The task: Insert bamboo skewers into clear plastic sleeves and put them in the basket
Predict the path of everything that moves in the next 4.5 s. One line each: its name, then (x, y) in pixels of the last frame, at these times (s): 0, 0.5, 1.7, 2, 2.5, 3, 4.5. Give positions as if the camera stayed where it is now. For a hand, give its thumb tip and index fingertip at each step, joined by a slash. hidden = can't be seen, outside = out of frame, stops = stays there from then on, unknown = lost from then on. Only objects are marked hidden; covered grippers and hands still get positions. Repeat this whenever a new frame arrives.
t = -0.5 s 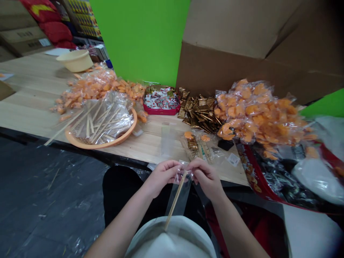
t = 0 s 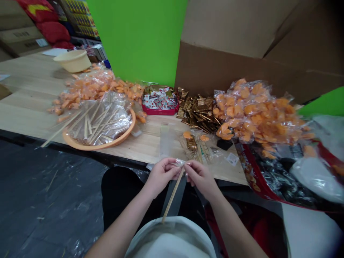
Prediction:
clear sleeve with bamboo skewers: (174, 192) (96, 108) hidden hidden hidden hidden hidden
small bunch of bamboo skewers: hidden hidden (190, 188) (196, 171) (177, 159) (181, 165) (167, 190)
clear plastic sleeve: hidden hidden hidden (168, 141) (167, 141) (168, 147) (168, 188)
left hand: (183, 170)/(181, 165) (101, 115)/(96, 108) (180, 157)/(183, 152) (167, 155)/(169, 148) (165, 161)/(169, 157) (170, 151)/(164, 144) (183, 174)/(178, 171)
right hand: (187, 165)/(184, 165) (203, 160)/(204, 162) (182, 182)/(180, 184) (189, 159)/(185, 165) (168, 146)/(170, 152) (179, 160)/(177, 165) (180, 162)/(175, 145)

